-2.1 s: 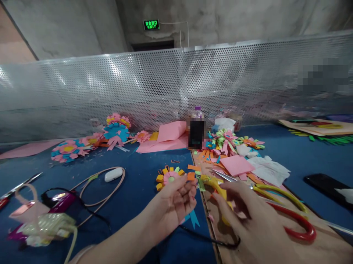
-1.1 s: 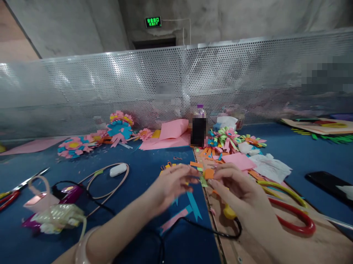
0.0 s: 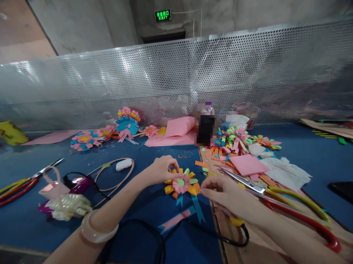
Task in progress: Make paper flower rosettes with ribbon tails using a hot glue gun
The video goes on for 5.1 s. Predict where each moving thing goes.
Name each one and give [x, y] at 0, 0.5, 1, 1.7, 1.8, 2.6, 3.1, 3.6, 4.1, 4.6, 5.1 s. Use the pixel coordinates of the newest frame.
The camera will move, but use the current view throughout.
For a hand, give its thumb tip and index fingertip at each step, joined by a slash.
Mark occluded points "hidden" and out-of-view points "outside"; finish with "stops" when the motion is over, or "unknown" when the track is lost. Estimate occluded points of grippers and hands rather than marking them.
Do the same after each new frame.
orange paper petal loop: [197, 188] [193, 200] [188, 200] [185, 191] [186, 192] [185, 186] [188, 175] [193, 166] [195, 155] [204, 175] [214, 199]
yellow, pink and green paper flower: [181, 183] [181, 184] [182, 184] [182, 176] [183, 176] [179, 172] [176, 167] [178, 177] [183, 177] [189, 188] [179, 187]
left hand: [184, 175]/[179, 174] [182, 173]/[180, 174] [184, 193]/[187, 193] [183, 178]/[181, 181] [183, 179]/[181, 182] [178, 181]/[180, 184] [173, 164]/[172, 165] [178, 162]/[179, 161] [181, 177]/[189, 160] [192, 186]/[203, 164] unknown
right hand: [200, 189]/[203, 193] [198, 200]/[197, 205] [192, 199]/[193, 204] [190, 193]/[189, 196] [189, 193]/[188, 196] [189, 188]/[187, 191] [191, 177]/[193, 181] [197, 169]/[198, 171] [202, 157]/[200, 164] [226, 176]/[208, 175] [225, 183]/[223, 187]

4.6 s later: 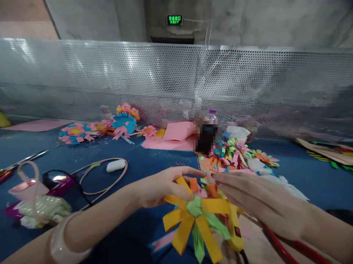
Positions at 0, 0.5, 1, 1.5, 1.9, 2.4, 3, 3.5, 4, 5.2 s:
orange paper petal loop: [206, 190] [215, 218] [216, 218] [233, 199] [231, 213] [231, 228] [227, 227] [226, 226] [227, 221] hidden
yellow, pink and green paper flower: [195, 209] [180, 206] [168, 203] [198, 223] [208, 233] [213, 242] [212, 241] [211, 238] [210, 234] [206, 187]
right hand: [234, 197]/[213, 192] [227, 201]/[225, 205] [220, 218]/[218, 215] [237, 206]/[230, 200] [240, 217]/[231, 214] [237, 224]/[227, 225] [232, 229]/[232, 228] [232, 223]/[229, 221] [235, 219]/[225, 215] [215, 191]/[215, 169]

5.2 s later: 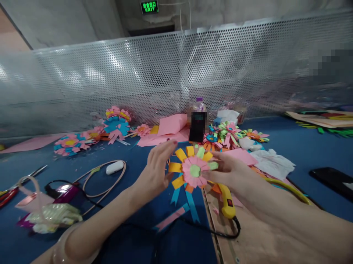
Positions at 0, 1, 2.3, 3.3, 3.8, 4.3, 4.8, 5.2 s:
yellow, pink and green paper flower: [194, 170] [197, 160] [193, 158] [193, 158] [193, 158] [192, 156] [197, 161] [206, 169]
left hand: [175, 167]/[178, 147] [196, 163]/[187, 146] [191, 159]/[182, 143] [192, 161]/[183, 145] [191, 160]/[183, 146] [189, 158]/[179, 143] [179, 155]/[182, 148] [191, 176]/[192, 165]
right hand: [201, 172]/[203, 153] [199, 165]/[200, 147] [202, 174]/[206, 148] [202, 172]/[204, 154] [204, 171]/[207, 156] [209, 171]/[204, 148] [204, 160]/[203, 160] [215, 166]/[212, 166]

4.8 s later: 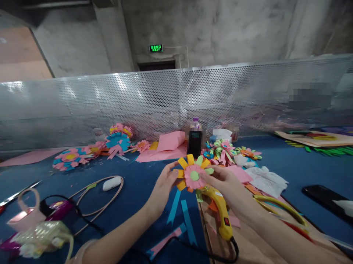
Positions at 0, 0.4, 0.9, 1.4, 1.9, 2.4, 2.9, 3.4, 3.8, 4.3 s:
yellow, pink and green paper flower: [194, 175] [201, 182] [198, 180] [191, 189] [192, 192] [194, 194] [195, 196] [197, 199] stops
left hand: [177, 170]/[180, 163] [187, 189]/[189, 180] [178, 177]/[201, 208] [188, 189]/[188, 183] [191, 192]/[187, 185] [192, 193]/[188, 187] [193, 196]/[191, 190] [195, 199]/[193, 195] [193, 200]/[191, 197] [194, 198]/[192, 198]
right hand: [200, 174]/[200, 175] [209, 180]/[207, 180] [211, 190]/[209, 187] [211, 206]/[198, 200] [205, 187]/[209, 188] [206, 187]/[209, 190] [204, 190]/[204, 190] [205, 194]/[205, 195] [206, 195]/[205, 197] [206, 194]/[207, 194]

